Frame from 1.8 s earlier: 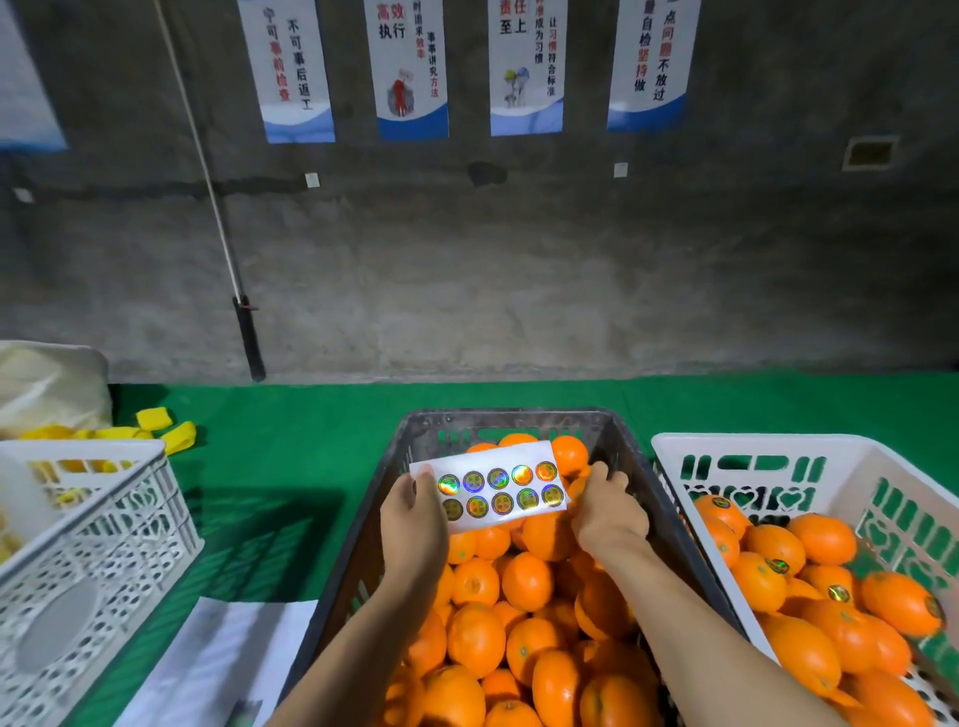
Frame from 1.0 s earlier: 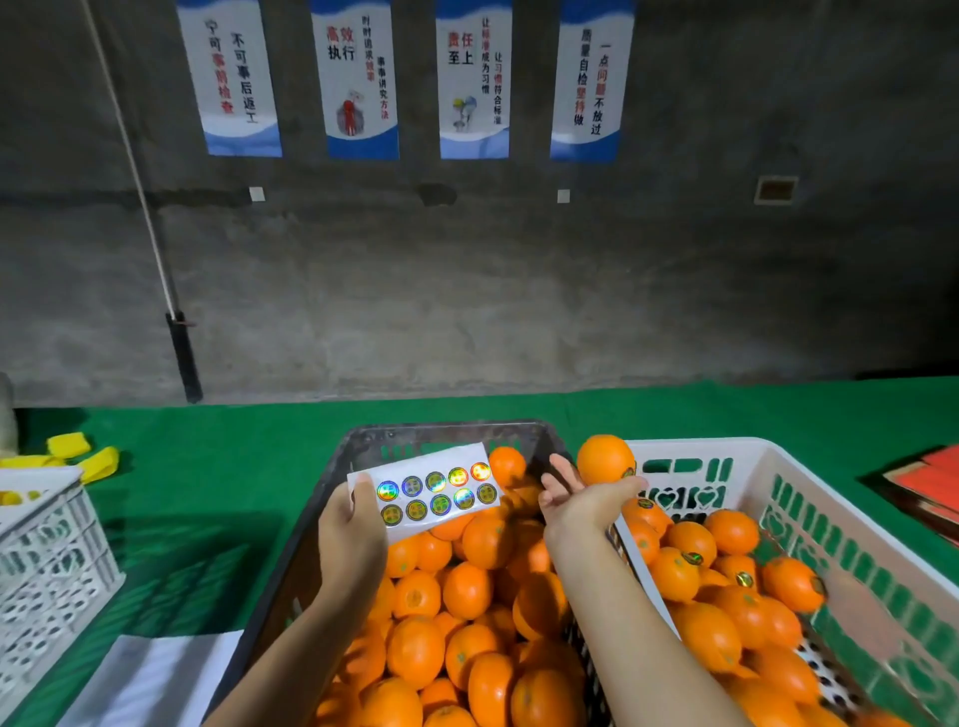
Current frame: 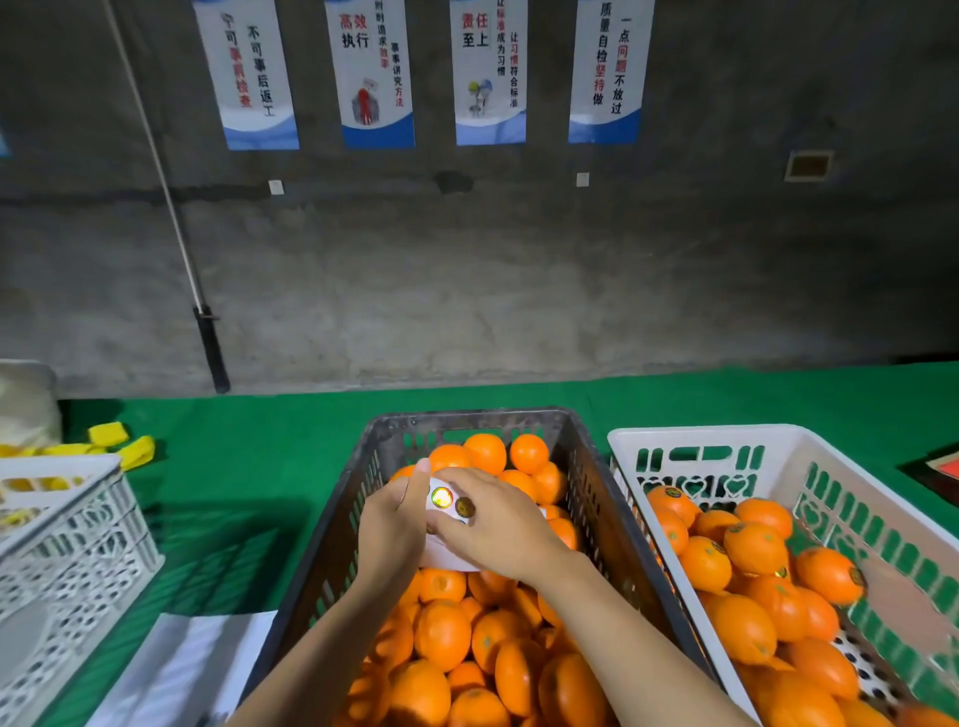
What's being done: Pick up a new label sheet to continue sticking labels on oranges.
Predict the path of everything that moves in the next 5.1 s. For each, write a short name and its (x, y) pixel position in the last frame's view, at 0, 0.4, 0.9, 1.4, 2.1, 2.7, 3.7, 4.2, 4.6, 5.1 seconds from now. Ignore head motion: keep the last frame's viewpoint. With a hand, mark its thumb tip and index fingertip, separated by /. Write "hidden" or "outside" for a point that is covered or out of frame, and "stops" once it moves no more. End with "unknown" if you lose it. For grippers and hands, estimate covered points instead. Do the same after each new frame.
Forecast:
white sheet of round labels: (447, 520) (471, 529) (457, 526) (461, 525) (466, 541) (416, 506) (443, 513) (437, 509) (402, 474) (439, 508)
orange: (518, 675) (518, 675) (518, 675) (518, 675) (518, 675) (518, 675) (519, 680) (494, 642) (551, 480) (881, 674)
left hand: (423, 461)/(432, 519) (445, 479)/(453, 499) (408, 473)/(412, 508) (438, 483)/(434, 509) (445, 491)/(448, 521) (377, 479)/(377, 503) (406, 481)/(398, 505) (400, 476)/(392, 503) (351, 469)/(353, 499) (398, 480)/(393, 508)
right hand: (424, 512)/(426, 477) (464, 472)/(471, 506) (442, 495)/(458, 489) (467, 479)/(497, 506) (460, 487)/(463, 491) (498, 477)/(513, 494) (494, 662)/(528, 617) (451, 620)/(488, 600) (574, 464)/(517, 475) (618, 460)/(558, 439)

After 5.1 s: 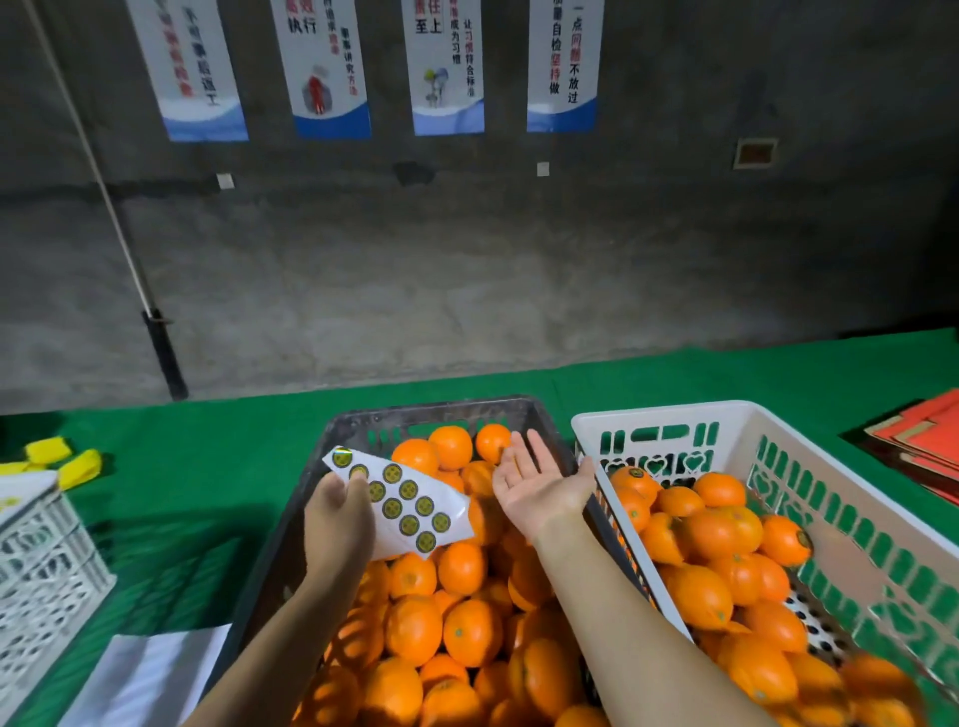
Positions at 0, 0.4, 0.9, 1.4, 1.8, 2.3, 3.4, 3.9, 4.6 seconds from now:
white sheet of round labels: (402, 504) (420, 517) (431, 529) (384, 492) (383, 491) (390, 492) (394, 493) (388, 474) (401, 484)
orange: hidden hidden hidden (311, 688) (311, 688) hidden (299, 711) (361, 587) (603, 433)
left hand: (358, 478)/(354, 507) (397, 489)/(419, 503) (410, 485)/(433, 491) (347, 465)/(347, 495) (335, 465)/(341, 491) (349, 466)/(357, 488) (354, 465)/(356, 490) (330, 463)/(346, 490) (342, 459)/(358, 491)
right hand: (580, 443)/(520, 427) (420, 473)/(409, 483) (422, 460)/(415, 471) (442, 476)/(449, 498) (364, 643)/(367, 642) (338, 679)/(349, 668) (327, 675)/(329, 663) (345, 609)/(352, 607) (622, 439)/(558, 421)

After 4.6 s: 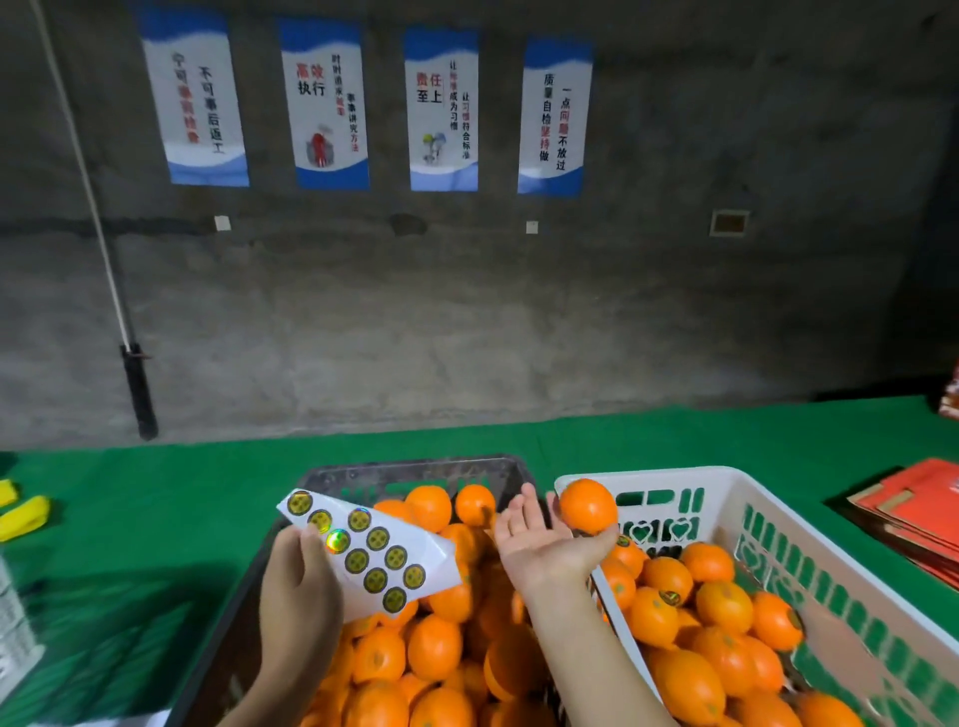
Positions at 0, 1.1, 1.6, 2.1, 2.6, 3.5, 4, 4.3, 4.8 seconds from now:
white sheet of round labels: (372, 556) (401, 628) (403, 623) (397, 646) (382, 645) (415, 647) (395, 643) (351, 571) (368, 568)
orange: (587, 505) (682, 582) stops
left hand: (309, 527)/(324, 563) (387, 563)/(359, 596) (386, 548)/(364, 600) (370, 539)/(376, 567) (373, 545)/(362, 588) (396, 564)/(406, 560) (365, 562)/(366, 568) (287, 543)/(278, 530) (299, 547)/(291, 525)
right hand: (607, 509)/(541, 486) (379, 544)/(372, 528) (387, 534)/(380, 545) (384, 563)/(429, 586) (391, 551)/(387, 551) (404, 526)/(399, 527) (388, 542)/(383, 551) (433, 545)/(432, 558) outside

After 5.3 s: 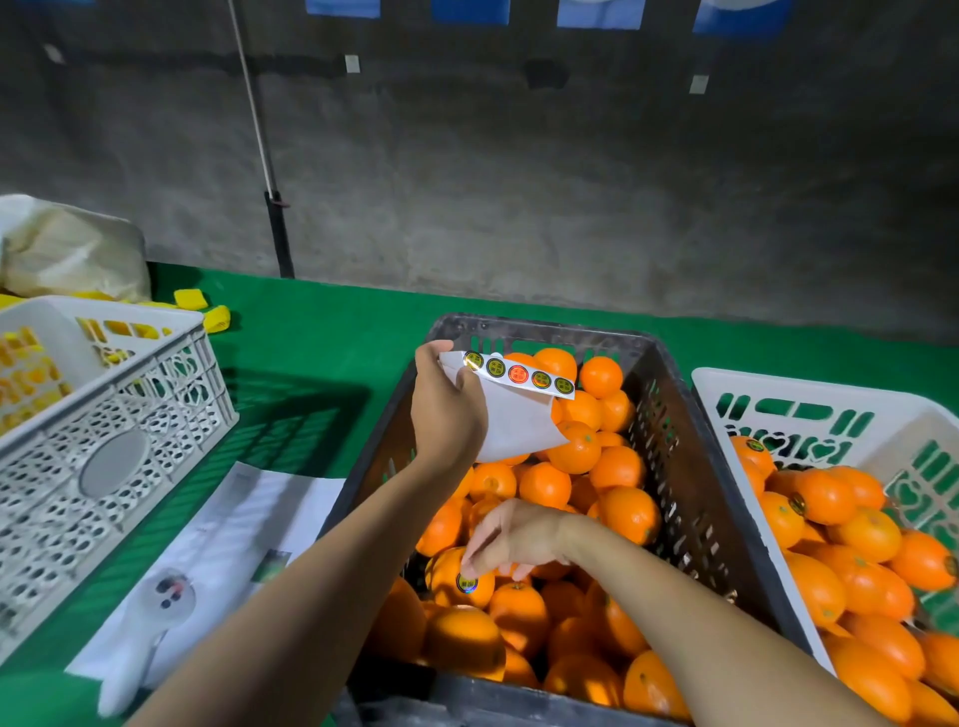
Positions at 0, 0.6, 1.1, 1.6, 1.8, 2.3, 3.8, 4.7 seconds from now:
white sheet of round labels: (512, 405) (515, 408) (513, 414) (482, 361) (498, 374) (511, 379) (507, 393) (512, 425)
orange: (460, 579) (456, 574) (450, 577) (579, 403) (678, 375) (735, 392) hidden hidden
left hand: (458, 369)/(450, 348) (463, 369)/(452, 347) (464, 377)/(456, 351) (422, 358)/(410, 351) (453, 368)/(444, 363) (478, 361)/(487, 354) (472, 342)/(480, 367) (455, 370)/(483, 361)
right hand: (456, 570)/(457, 565) (450, 575)/(454, 534) (438, 585)/(480, 583) (596, 377)/(564, 425) (707, 368)/(623, 367) (755, 395)/(679, 371) (561, 361)/(551, 364) (502, 508)/(502, 503)

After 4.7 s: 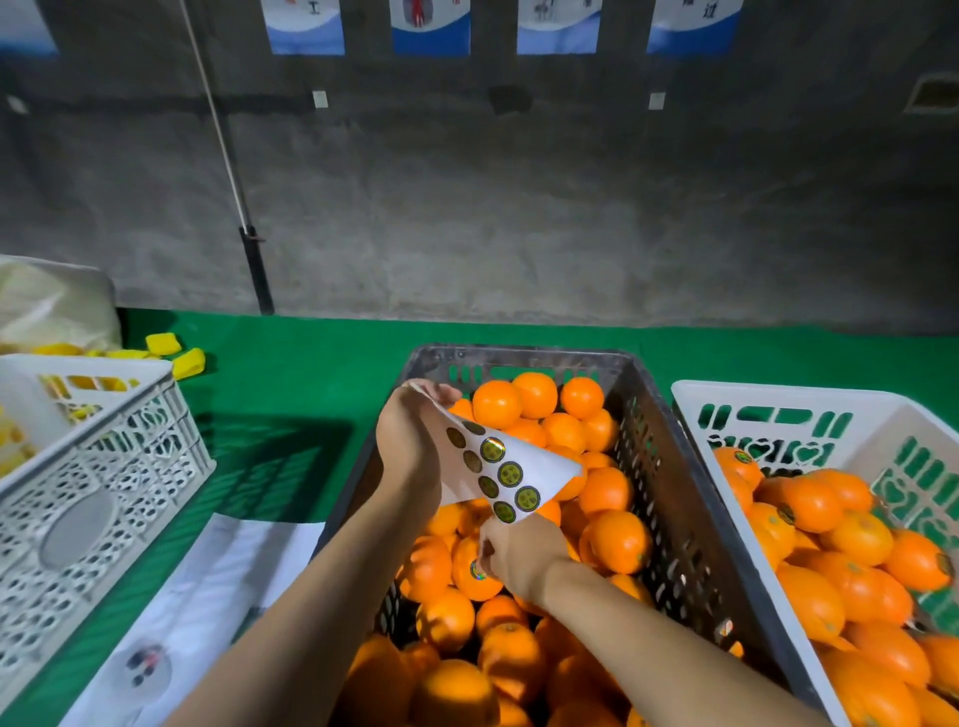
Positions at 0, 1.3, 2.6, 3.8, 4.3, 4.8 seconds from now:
white sheet of round labels: (491, 460) (489, 430) (487, 440) (493, 433) (480, 433) (471, 453)
orange: (477, 568) (478, 562) (821, 517) hidden hidden hidden
left hand: (429, 408)/(457, 396) (421, 399)/(442, 397) (432, 402)/(442, 414) (489, 391)/(484, 442) (469, 395)/(469, 437) (476, 399)/(445, 436)
right hand: (490, 544)/(490, 537) (465, 585)/(492, 525) (712, 398)/(684, 405) (513, 441)/(511, 410) (488, 426)/(490, 401) (480, 435)/(484, 439)

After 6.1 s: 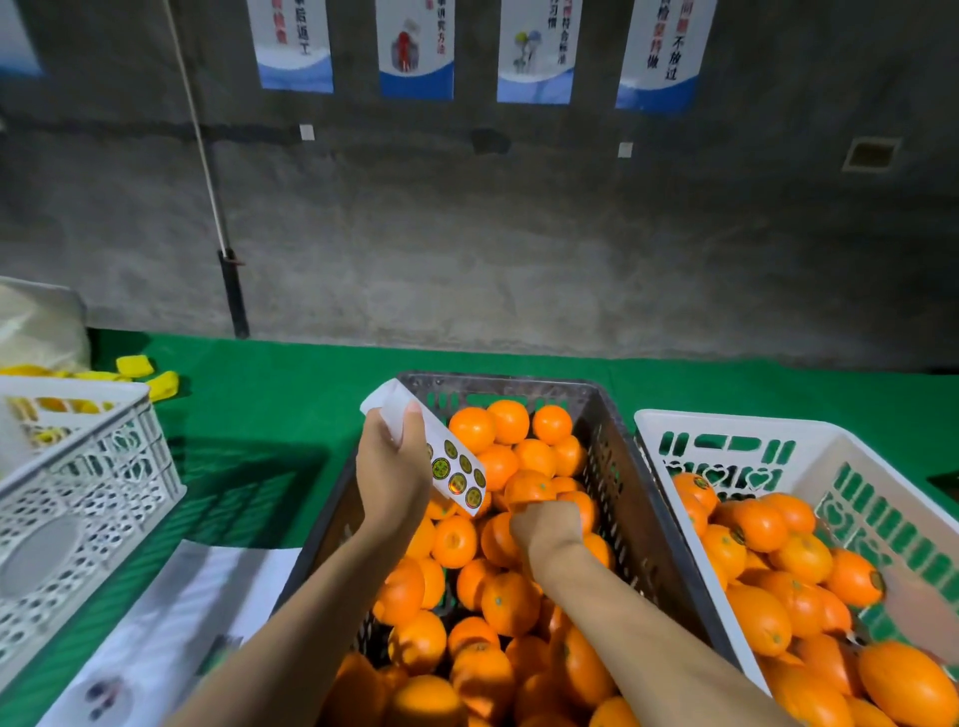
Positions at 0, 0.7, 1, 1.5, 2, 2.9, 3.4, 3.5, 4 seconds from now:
white sheet of round labels: (436, 450) (448, 457) (448, 454) (450, 453) (476, 459) (494, 477) (478, 542) (475, 543) (486, 569)
orange: (542, 552) (562, 542) (556, 543) (629, 440) (736, 477) stops
left hand: (409, 404)/(402, 443) (427, 410)/(420, 443) (425, 408)/(421, 437) (427, 407)/(423, 438) (456, 423)/(448, 470) (495, 441)/(457, 397) (483, 499)/(475, 499) unknown
right hand: (541, 537)/(530, 522) (583, 588)/(558, 529) (554, 556)/(551, 529) (664, 450)/(593, 440) (618, 443)/(574, 456) (510, 468)/(540, 485) (505, 522)/(516, 498) (510, 528)/(513, 494) (498, 500)/(489, 503)

